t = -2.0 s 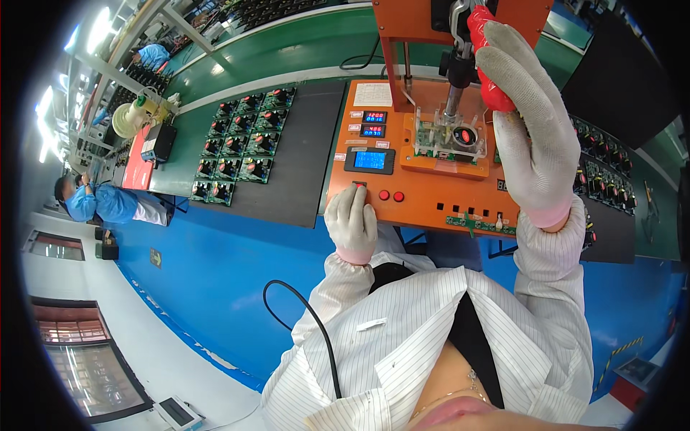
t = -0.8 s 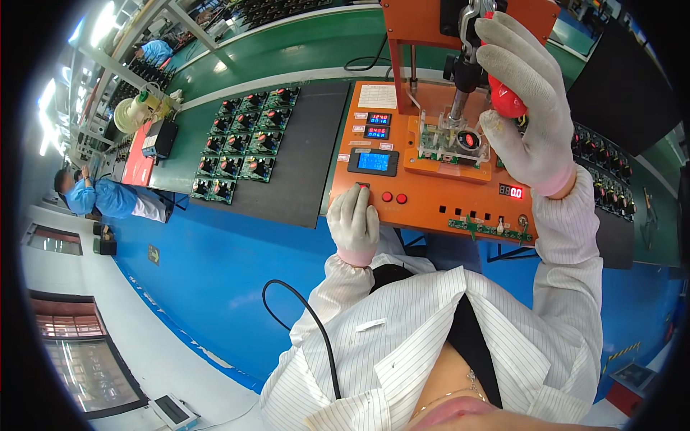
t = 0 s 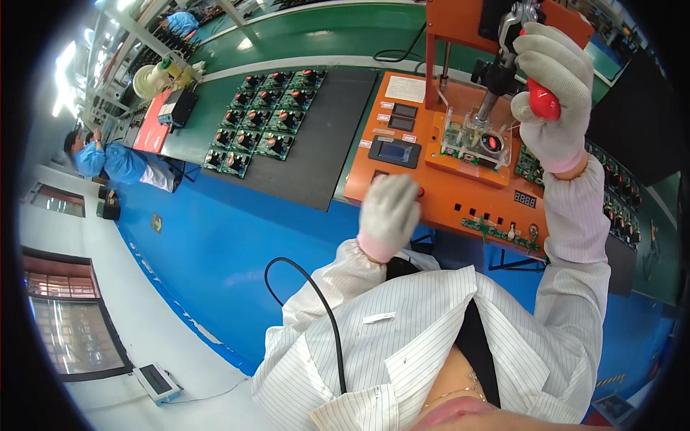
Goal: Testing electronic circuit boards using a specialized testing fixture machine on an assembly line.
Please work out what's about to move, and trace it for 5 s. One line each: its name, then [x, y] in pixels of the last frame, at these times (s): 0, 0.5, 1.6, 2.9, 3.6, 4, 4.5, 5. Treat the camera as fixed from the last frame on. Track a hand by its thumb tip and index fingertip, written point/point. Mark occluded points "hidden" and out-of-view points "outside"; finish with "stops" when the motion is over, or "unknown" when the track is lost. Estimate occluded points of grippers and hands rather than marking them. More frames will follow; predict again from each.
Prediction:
red clamp lever handle: [540, 78] hidden hidden hidden hidden hidden [494, 51] [494, 51]
green circuit board: [477, 141] [477, 141] [304, 168] [298, 175] stops
green circuit board: [532, 165] [532, 165] [505, 155] [471, 141] stops
left hand: [413, 203]/[416, 185] [452, 192]/[449, 168] [303, 165]/[294, 159] [408, 145]/[421, 130] [379, 200]/[379, 183] [469, 246]/[487, 227] [474, 243]/[485, 206] [467, 236]/[477, 196]

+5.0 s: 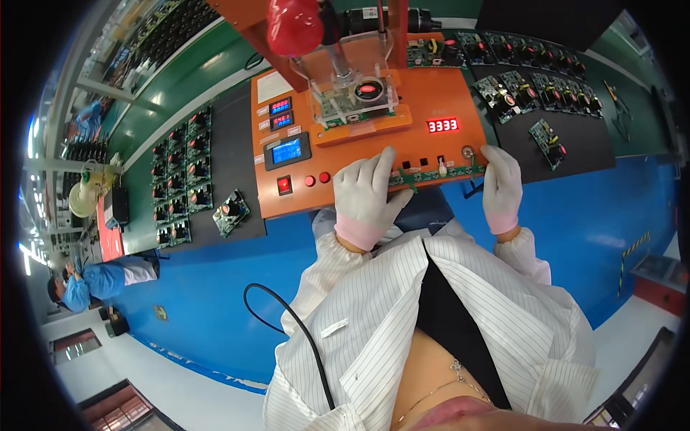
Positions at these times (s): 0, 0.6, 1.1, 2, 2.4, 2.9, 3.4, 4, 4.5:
green circuit board: [548, 143] [548, 143] [548, 143] [548, 143] [548, 143] [547, 142] [559, 128] [501, 105] [478, 83]
left hand: [404, 193]/[391, 150] [402, 190]/[390, 147] [411, 192]/[397, 152] [399, 192]/[393, 154] [396, 196]/[398, 169] [393, 193]/[400, 181] stops
right hand: [491, 166]/[487, 150] [491, 169]/[486, 153] [492, 173]/[488, 156] [489, 182]/[487, 160] [491, 184]/[483, 163] [563, 153]/[572, 149] [557, 147]/[572, 137] [505, 133]/[516, 112] [492, 106]/[503, 83]

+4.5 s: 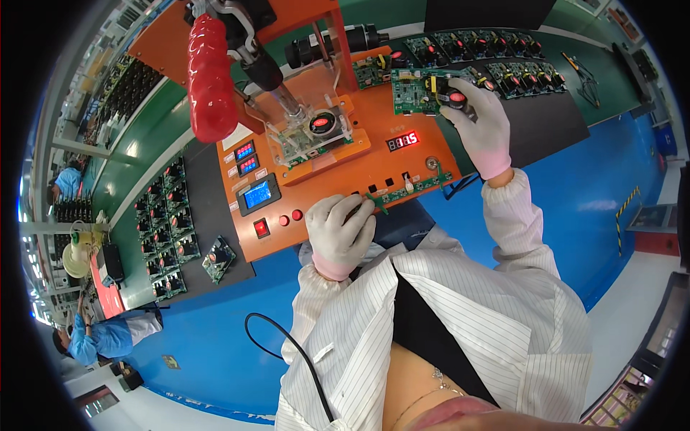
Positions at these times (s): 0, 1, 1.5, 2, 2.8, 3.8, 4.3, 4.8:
green circuit board: [219, 259] [217, 256] [210, 272] [201, 276] [195, 269] [194, 276] stops
green circuit board: [427, 92] [398, 104] stops
left hand: [367, 218]/[370, 205] [217, 249]/[210, 257] [215, 266]/[202, 268] [208, 270]/[195, 275] [200, 262]/[188, 268] [229, 203]/[224, 196] stops
right hand: [446, 111]/[453, 85] [461, 116]/[455, 105] stops

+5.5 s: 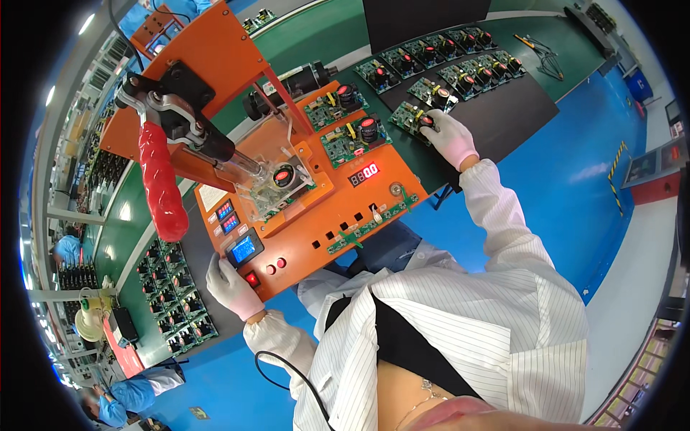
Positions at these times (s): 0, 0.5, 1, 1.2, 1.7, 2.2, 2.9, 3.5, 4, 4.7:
green circuit board: [415, 122] [436, 122] [433, 144] [435, 151] stops
green circuit board: [433, 95] [433, 95] [433, 95] [433, 95] [419, 99] [425, 107] stops
right hand: [426, 129]/[430, 116] [441, 148]/[444, 130] [448, 150]/[449, 137] [450, 110]/[452, 100] [431, 107]/[433, 93] [420, 126]/[416, 122] [410, 140]/[403, 142] stops

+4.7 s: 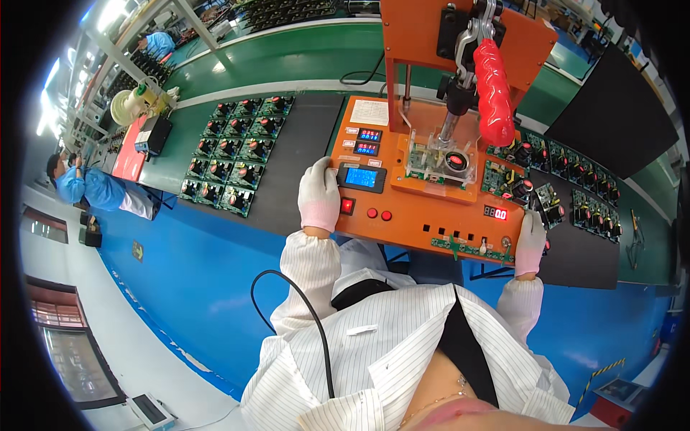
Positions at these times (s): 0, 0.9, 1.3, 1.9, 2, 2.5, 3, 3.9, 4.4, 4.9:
left hand: [327, 168]/[326, 160] [328, 168]/[326, 159] [328, 169]/[327, 161] [328, 166]/[326, 159] [326, 169]/[323, 161] [315, 171]/[317, 161] [333, 168]/[333, 162] [332, 166]/[329, 156] [273, 146]/[265, 134] [268, 144]/[262, 134]
right hand: [530, 216]/[524, 212] [530, 216]/[525, 212] [530, 217]/[525, 213] [525, 217]/[524, 213] [521, 218]/[520, 215] [520, 218]/[516, 215] [522, 216]/[520, 216] [531, 208]/[527, 205] [474, 244]/[464, 224] [283, 423]/[258, 425]

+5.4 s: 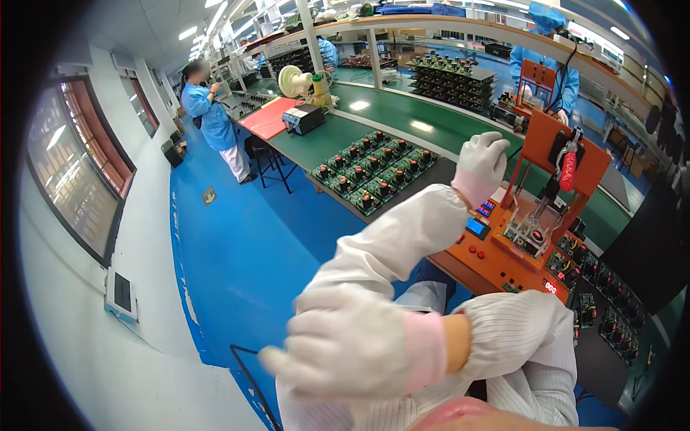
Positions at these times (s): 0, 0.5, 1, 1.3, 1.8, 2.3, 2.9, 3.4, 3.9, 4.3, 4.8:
left hand: [500, 155]/[504, 147] [305, 190]/[306, 177] [315, 301]/[314, 297] [369, 230]/[371, 223] [444, 214]/[449, 207] stops
right hand: [312, 380]/[282, 358] [549, 278]/[549, 258] [573, 290]/[572, 273] [576, 297]/[577, 283] [579, 309]/[579, 303] [572, 310]/[570, 305] stops

